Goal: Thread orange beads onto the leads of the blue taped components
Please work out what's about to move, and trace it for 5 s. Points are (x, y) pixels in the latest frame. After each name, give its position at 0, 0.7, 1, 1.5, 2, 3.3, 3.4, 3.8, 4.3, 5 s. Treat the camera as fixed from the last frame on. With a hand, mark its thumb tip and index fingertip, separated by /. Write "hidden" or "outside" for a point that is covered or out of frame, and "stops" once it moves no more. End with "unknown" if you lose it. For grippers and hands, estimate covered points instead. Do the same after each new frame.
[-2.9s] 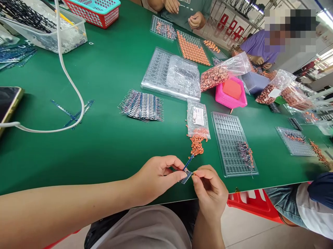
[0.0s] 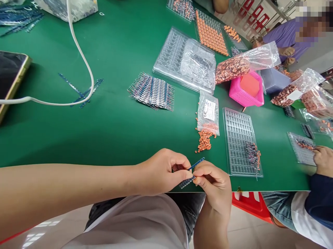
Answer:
blue taped component strip: (189, 176) (189, 176) (188, 177) (191, 169) (196, 165) (192, 161) (192, 161) (192, 162) (196, 174) (198, 175)
orange bead: (195, 177) (194, 178) (193, 178) (197, 170) hidden hidden hidden hidden hidden hidden
left hand: (191, 174)/(186, 181) (190, 175)/(185, 182) (189, 175)/(184, 182) (193, 168)/(190, 175) (192, 169)/(194, 170) (192, 162)/(190, 167) (192, 162)/(190, 167) (192, 162)/(190, 166) (193, 176)/(193, 177) (196, 178)/(193, 179)
right hand: (193, 177)/(194, 177) (193, 176)/(193, 177) (192, 175)/(193, 177) (197, 172)/(196, 171) (199, 170)/(198, 170) (214, 160)/(210, 157) (204, 160)/(199, 156) (198, 154)/(194, 153) (202, 169)/(201, 169) (204, 169)/(204, 169)

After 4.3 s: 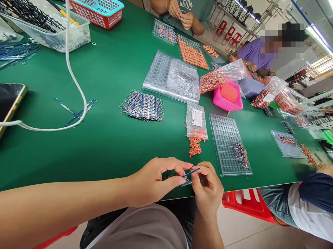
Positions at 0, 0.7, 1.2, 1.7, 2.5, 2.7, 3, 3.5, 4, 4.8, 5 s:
blue taped component strip: (187, 177) (188, 178) (188, 176) (188, 177) (187, 177) (188, 177) (187, 176) (187, 169) stops
left hand: (185, 179)/(185, 180) (187, 181)/(185, 182) (187, 180)/(185, 180) (187, 181)/(185, 181) (186, 179)/(185, 180) (186, 179)/(185, 180) (186, 178)/(186, 180) (188, 171)/(186, 173) stops

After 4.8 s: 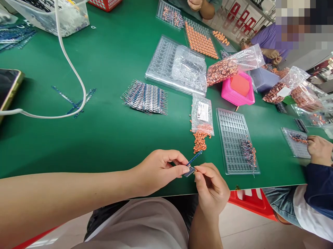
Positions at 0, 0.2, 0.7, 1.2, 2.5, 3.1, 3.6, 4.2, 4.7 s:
blue taped component strip: (190, 167) (190, 167) (190, 168) (188, 171) (188, 173) (188, 175) (188, 176) stops
orange bead: (196, 169) (196, 169) (196, 170) (195, 170) (195, 172) (193, 176) (192, 177) (191, 178) (191, 174)
left hand: (191, 170)/(190, 172) (191, 171)/(189, 172) (191, 170)/(188, 172) (190, 172)/(186, 173) (190, 172)/(187, 177) (190, 174)/(185, 183) (188, 174)/(184, 185) (187, 174)/(184, 184) (185, 174)/(183, 183)
right hand: (196, 172)/(195, 170) (196, 172)/(196, 169) (195, 173)/(195, 170) (196, 172)/(193, 171) (195, 173)/(193, 173) (193, 176)/(192, 175) (192, 177)/(191, 176) (191, 176)/(190, 175) (189, 176)/(189, 176)

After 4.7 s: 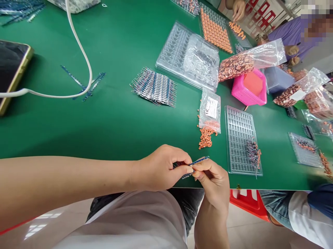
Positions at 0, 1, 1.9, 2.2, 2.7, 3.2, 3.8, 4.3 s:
blue taped component strip: (190, 170) (191, 165) (193, 163) (194, 163) (194, 164) (195, 163) (195, 164) (191, 161)
left hand: (190, 168)/(187, 177) (196, 162)/(193, 165) (193, 165)/(193, 168) (194, 166)/(193, 169) (192, 165)/(194, 168) (191, 166)/(192, 167) (189, 163)/(188, 168) (194, 160)/(184, 167)
right hand: (194, 170)/(194, 171) (198, 166)/(197, 162) (197, 167)/(196, 165) (197, 167)/(196, 165) (197, 169)/(196, 166) (199, 168)/(196, 168) (199, 169)/(197, 168) (218, 169)/(213, 168)

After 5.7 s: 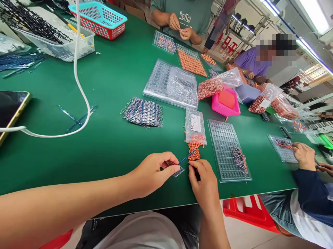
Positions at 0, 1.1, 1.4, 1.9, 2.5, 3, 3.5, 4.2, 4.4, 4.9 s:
blue taped component strip: (180, 168) (185, 179) (185, 180) (186, 181) (185, 181) (185, 178) (185, 179) (185, 179) (185, 177) (185, 175)
left hand: (181, 167)/(178, 172) (186, 179)/(184, 181) (185, 179)/(184, 181) (183, 182)/(184, 185) (183, 181)/(185, 183) (186, 178)/(184, 179) (184, 180)/(185, 182) (184, 180)/(187, 182) (186, 178)/(185, 179) (187, 176)/(184, 177)
right hand: (193, 167)/(189, 163) (191, 178)/(190, 176) (191, 178)/(191, 178) (191, 178)/(190, 180) (190, 178)/(188, 177) (190, 179)/(189, 175) (190, 178)/(189, 175) (190, 177)/(188, 175) (190, 178)/(189, 176) (191, 180)/(191, 179)

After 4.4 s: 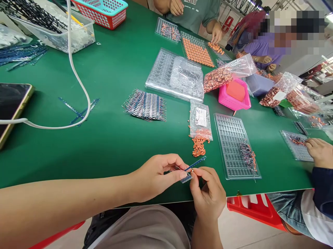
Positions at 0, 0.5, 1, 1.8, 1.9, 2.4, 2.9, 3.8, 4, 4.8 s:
blue taped component strip: (188, 173) (189, 171) (189, 172) (188, 177) (188, 177) (186, 179) (186, 180) (185, 181) (186, 179) (188, 175)
orange bead: (193, 171) (194, 172) (194, 173) (194, 176) (193, 176) (191, 179) (190, 182) hidden hidden hidden
left hand: (189, 174)/(188, 175) (190, 172)/(187, 173) (190, 176)/(186, 174) (188, 177)/(186, 181) (188, 176)/(186, 182) (186, 178)/(183, 185) (185, 180)/(181, 187) (184, 180)/(180, 189) (186, 178)/(182, 186) (184, 175)/(183, 182)
right hand: (194, 174)/(192, 172) (195, 176)/(194, 175) (195, 176)/(194, 175) (194, 178)/(194, 176) (193, 178)/(193, 177) (191, 180)/(190, 179) (189, 182)/(189, 180) (188, 181)/(187, 182) (189, 180)/(188, 180) (193, 179)/(191, 179)

